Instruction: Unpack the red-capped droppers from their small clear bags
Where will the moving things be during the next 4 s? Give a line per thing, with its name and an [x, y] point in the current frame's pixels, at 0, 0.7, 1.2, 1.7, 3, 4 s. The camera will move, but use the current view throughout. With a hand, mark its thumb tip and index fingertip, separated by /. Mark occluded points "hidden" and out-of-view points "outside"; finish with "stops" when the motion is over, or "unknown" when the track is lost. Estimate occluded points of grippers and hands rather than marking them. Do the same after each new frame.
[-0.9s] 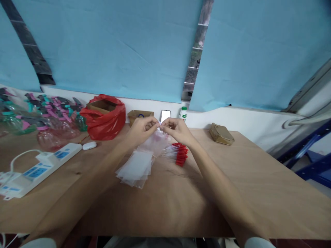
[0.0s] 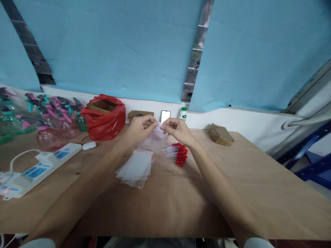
small clear zip bag: [154, 138] [153, 137] [153, 138] [153, 136] [142, 144] [138, 167]
left hand: [159, 124]/[158, 125] [158, 124]/[156, 125] [160, 125]/[159, 126] [158, 123]/[157, 124] [147, 126]/[147, 129] [155, 145]/[150, 147]
right hand: [160, 128]/[162, 128] [160, 127]/[163, 129] [160, 127]/[162, 128] [162, 126]/[164, 128] [156, 134]/[163, 137] [158, 139]/[161, 141]

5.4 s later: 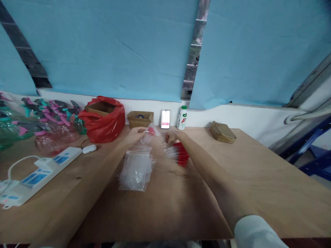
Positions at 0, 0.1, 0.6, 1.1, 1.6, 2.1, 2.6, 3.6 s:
small clear zip bag: [149, 135] [149, 135] [149, 134] [149, 134] [150, 133] [152, 136] [152, 134] [156, 131]
bunch of red-capped droppers: [148, 134] [149, 134] [149, 134] [149, 133] [150, 133] [152, 134] [153, 134] [157, 129]
left hand: [148, 134]/[149, 130] [149, 134]/[150, 130] [148, 133]/[150, 129] [148, 133]/[150, 129] [149, 133]/[150, 128] [150, 134]/[152, 128] [151, 134]/[153, 127] [155, 132]/[153, 123]
right hand: [170, 143]/[167, 142] [172, 143]/[169, 142] [172, 145]/[171, 144] [173, 144]/[172, 143] [173, 143]/[172, 143] [172, 141]/[173, 142] [173, 140]/[173, 142] [168, 124]/[169, 126]

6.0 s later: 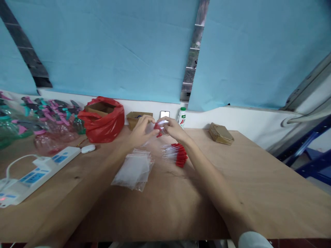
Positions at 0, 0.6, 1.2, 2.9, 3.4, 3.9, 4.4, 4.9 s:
bunch of red-capped droppers: [156, 129] [156, 126] [158, 128] [174, 122] [169, 138] [171, 141] [170, 143] [170, 143]
left hand: [158, 131]/[156, 124] [158, 132]/[156, 123] [161, 134]/[160, 126] [150, 123]/[150, 128] [151, 125]/[150, 129] [151, 124]/[150, 128] stops

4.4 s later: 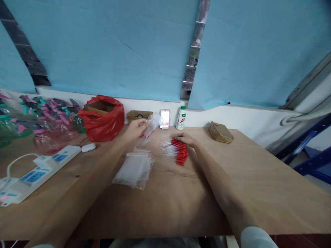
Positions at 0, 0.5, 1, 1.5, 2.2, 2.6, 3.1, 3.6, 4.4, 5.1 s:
small clear zip bag: [151, 125] [151, 124] [152, 123] [152, 123] [158, 124] [157, 130] [156, 133] [161, 123] [159, 122] [158, 120]
left hand: [152, 122]/[150, 126] [152, 123]/[151, 125] [153, 126]/[151, 124] [154, 127]/[151, 124] [157, 132]/[155, 127] [154, 123]/[152, 127] [153, 122]/[151, 126] [155, 126]/[152, 131] [152, 121]/[153, 129] [151, 129]/[151, 134]
right hand: [173, 139]/[172, 138] [172, 137]/[174, 139] [173, 137]/[174, 138] [174, 137]/[172, 137] [171, 120]/[166, 118] [168, 125]/[168, 123] [168, 125]/[168, 126] [174, 116]/[174, 118] [173, 115]/[173, 114] [170, 119]/[172, 115]

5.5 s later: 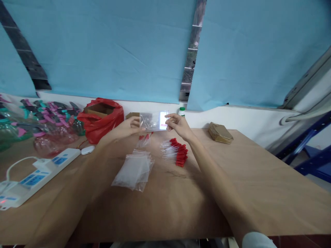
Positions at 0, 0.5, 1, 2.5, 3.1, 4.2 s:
small clear zip bag: [154, 122] [146, 141] [149, 146] stops
left hand: [146, 130]/[144, 122] [154, 125]/[152, 127] [155, 128]/[154, 128] [156, 128]/[156, 129] [156, 128]/[155, 129] [154, 129]/[153, 130]
right hand: [165, 122]/[165, 118] [157, 137]/[155, 134] [156, 133]/[157, 133] stops

